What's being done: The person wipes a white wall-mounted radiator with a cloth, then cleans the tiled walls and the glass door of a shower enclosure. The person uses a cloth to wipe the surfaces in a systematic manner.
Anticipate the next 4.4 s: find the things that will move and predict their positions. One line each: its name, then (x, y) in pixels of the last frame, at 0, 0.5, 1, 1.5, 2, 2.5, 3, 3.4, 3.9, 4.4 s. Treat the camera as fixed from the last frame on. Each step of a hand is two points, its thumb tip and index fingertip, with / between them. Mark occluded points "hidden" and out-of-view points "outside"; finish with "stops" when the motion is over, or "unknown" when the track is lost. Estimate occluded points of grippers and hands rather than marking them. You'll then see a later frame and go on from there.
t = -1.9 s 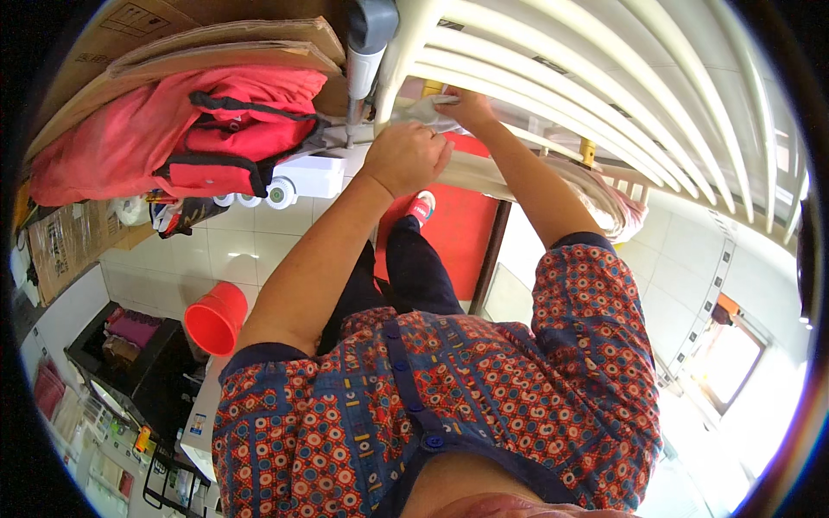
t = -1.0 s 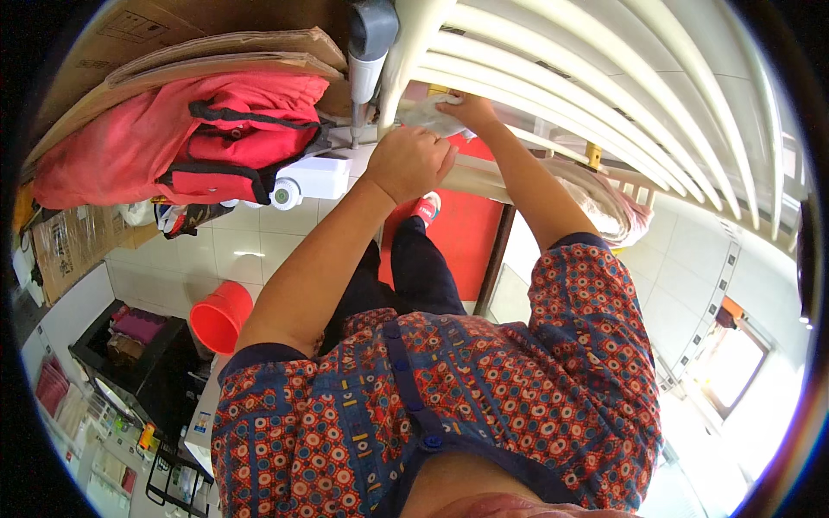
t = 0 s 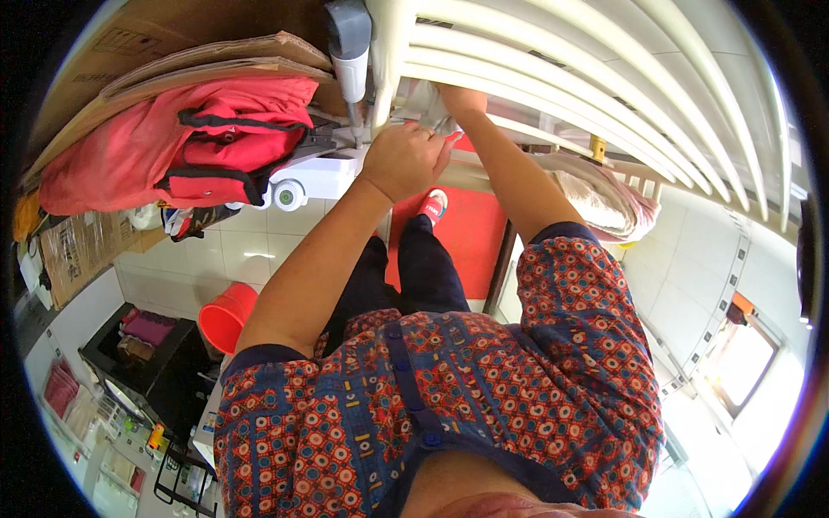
white cleaning cloth: (425, 104) (419, 104) (413, 103) (514, 140) (440, 117) (441, 118) (437, 115) (439, 113) (441, 114) (449, 119)
right hand: (429, 75)/(446, 60) (428, 77)/(444, 60) (427, 75)/(439, 58) (532, 115)/(527, 121) (437, 104)/(443, 104) (431, 104)/(440, 84) (432, 99)/(445, 82) (439, 95)/(449, 78) (439, 104)/(442, 105) (445, 94)/(451, 80)

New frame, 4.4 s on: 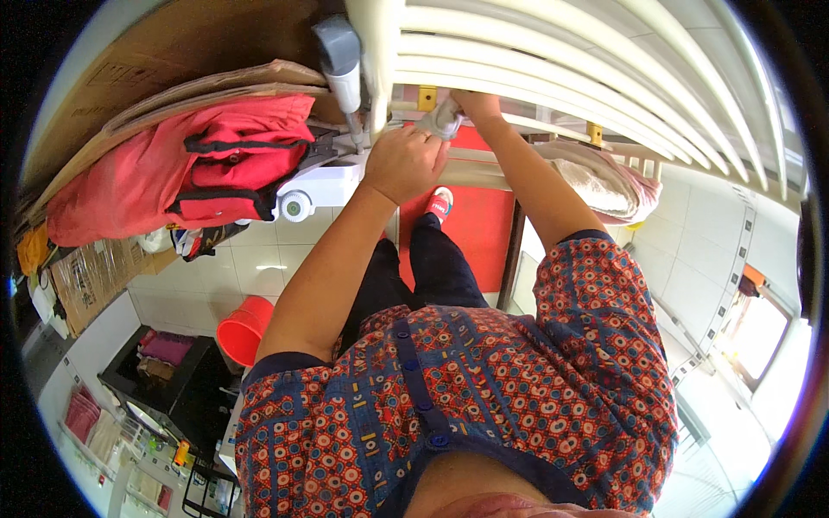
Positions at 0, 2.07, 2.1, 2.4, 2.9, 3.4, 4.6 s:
white cleaning cloth: (444, 118) hidden hidden (566, 131) (468, 215) (570, 124) (569, 125)
left hand: (444, 146)/(428, 151) (431, 145)/(416, 152) (432, 145)/(417, 152) (442, 143)/(426, 145) (466, 170)/(480, 170) (563, 137)/(572, 119) (560, 127)/(573, 117)
right hand: (437, 93)/(442, 78) (593, 136)/(596, 132) (591, 137)/(594, 132) (581, 140)/(583, 131) (492, 259)/(496, 239) (550, 261)/(549, 255) (532, 259)/(530, 255)

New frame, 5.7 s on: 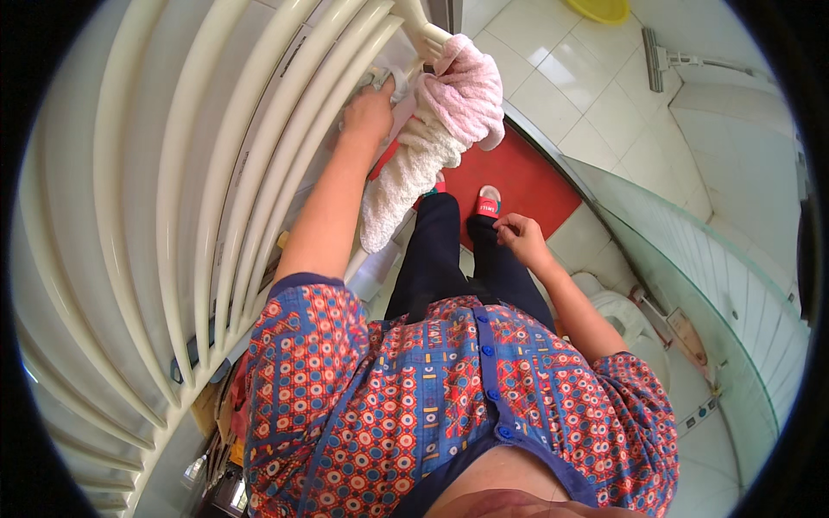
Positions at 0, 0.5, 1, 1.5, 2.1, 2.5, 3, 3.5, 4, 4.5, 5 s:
white cleaning cloth: (380, 84) (373, 103) (393, 83) (392, 86) (402, 56) (407, 50) (417, 58) (404, 65) (425, 64) (430, 56) (386, 113)
left hand: (389, 108)/(392, 88) (376, 116)/(377, 94) (393, 115)/(397, 85) (395, 111)/(396, 81) (414, 73)/(405, 64) (429, 58)/(414, 56) (426, 74)/(423, 46) (419, 83)/(416, 55) (434, 80)/(432, 55) (435, 81)/(441, 67) (393, 112)/(383, 97)
right hand: (500, 228)/(496, 226) (509, 226)/(503, 225) (502, 225)/(497, 223) (502, 225)/(498, 224) (507, 223)/(503, 221) (502, 231)/(498, 230) (508, 227)/(504, 227) (507, 226)/(503, 226) (511, 227)/(507, 227) (510, 225)/(506, 226) (505, 151)/(509, 116)

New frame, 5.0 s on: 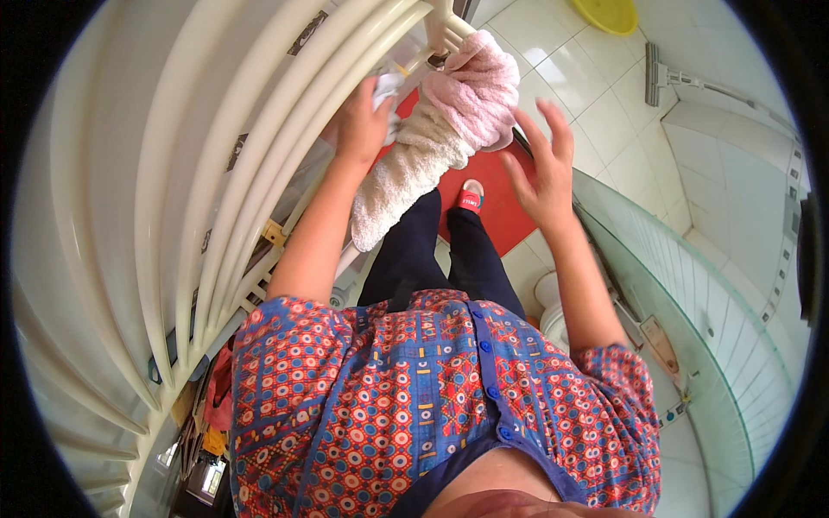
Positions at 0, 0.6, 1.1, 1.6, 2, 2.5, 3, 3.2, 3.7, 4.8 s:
white cleaning cloth: (386, 98) (353, 127) (396, 55) (381, 59) (365, 97) (377, 77) (400, 74) (398, 81) (401, 70) (340, 96)
pink towel: (477, 89) (384, 190) (367, 218) stops
cream towel: (403, 171) (327, 290) hidden hidden hidden hidden hidden hidden hidden hidden
left hand: (394, 98)/(384, 81) (356, 143)/(351, 119) (404, 75)/(406, 53) (379, 89)/(380, 57) (364, 94)/(358, 66) (381, 88)/(377, 67) (389, 91)/(406, 69) (384, 106)/(398, 88) (380, 99)/(396, 74) (342, 94)/(334, 86)
right hand: (508, 152)/(518, 118) (345, 279)/(328, 242) (478, 217)/(476, 208) (483, 240)/(482, 236) (483, 237)/(481, 235) (478, 237)/(476, 234) (480, 236)/(479, 232) (484, 236)/(482, 232) (484, 231)/(483, 227) (478, 227)/(476, 222)

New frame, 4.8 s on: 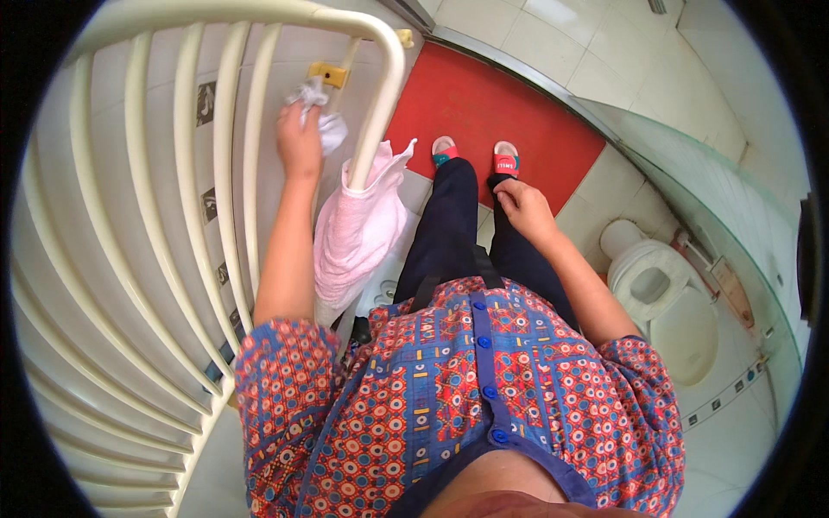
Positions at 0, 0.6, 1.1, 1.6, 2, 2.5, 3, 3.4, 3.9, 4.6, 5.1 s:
white cleaning cloth: (319, 111) (508, 162) (487, 86) (366, 29) (350, 12) (403, 52) (397, 56) (394, 50) outside (333, 9) outside
left hand: (318, 109)/(311, 104) (351, 190)/(328, 143) (340, 220)/(316, 182) (339, 270)/(313, 237) (334, 274)/(311, 239) (336, 295)/(306, 259) (339, 307)/(315, 266) (336, 303)/(316, 263) (361, 274)/(348, 238) (367, 247)/(351, 205) (365, 242)/(349, 198)
right hand: (501, 195)/(500, 190) (494, 150)/(486, 144) (449, 86)/(460, 56) (345, 11)/outside (323, 7)/outside (380, 43)/(390, 34) (380, 49)/(380, 40) (385, 50)/(380, 40) (387, 16)/outside (345, 30)/(315, 13) (352, 18)/(331, 2)

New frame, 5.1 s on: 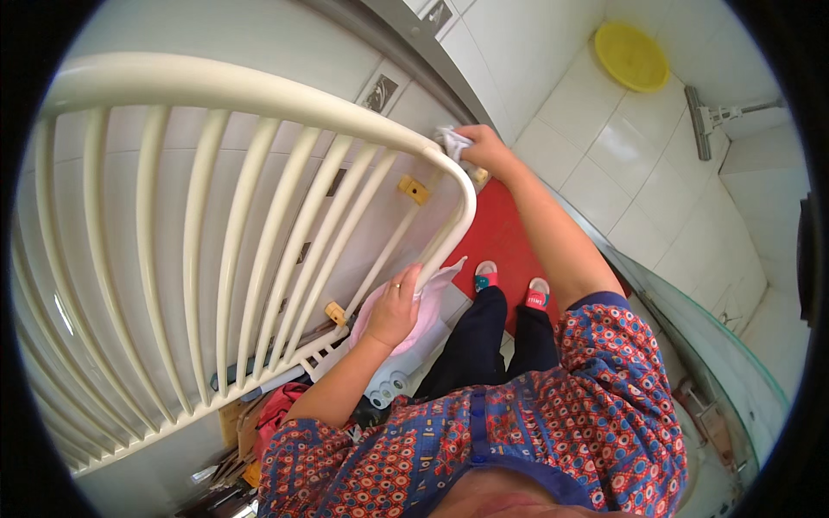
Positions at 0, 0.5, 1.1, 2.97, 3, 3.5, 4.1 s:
white cleaning cloth: (452, 142) (465, 136) (412, 133) (428, 186) (432, 175) (378, 239) (326, 331)
pink towel: (417, 311) (417, 311) (417, 311) (411, 302) (416, 297) (419, 284) (410, 283)
cream towel: hidden hidden hidden (331, 373) (334, 372) (358, 351) (342, 357)
left hand: (414, 299)/(416, 266) (418, 292)/(420, 262) (419, 292)/(421, 262) (392, 336)/(377, 315) (397, 329)/(384, 308) (404, 324)/(386, 307) (369, 371)/(363, 362)
right hand: (451, 159)/(442, 142) (453, 143)/(452, 134) (408, 158)/(401, 128) (431, 171)/(413, 149) (436, 156)/(422, 131) (373, 233)/(361, 206) (327, 337)/(326, 330)

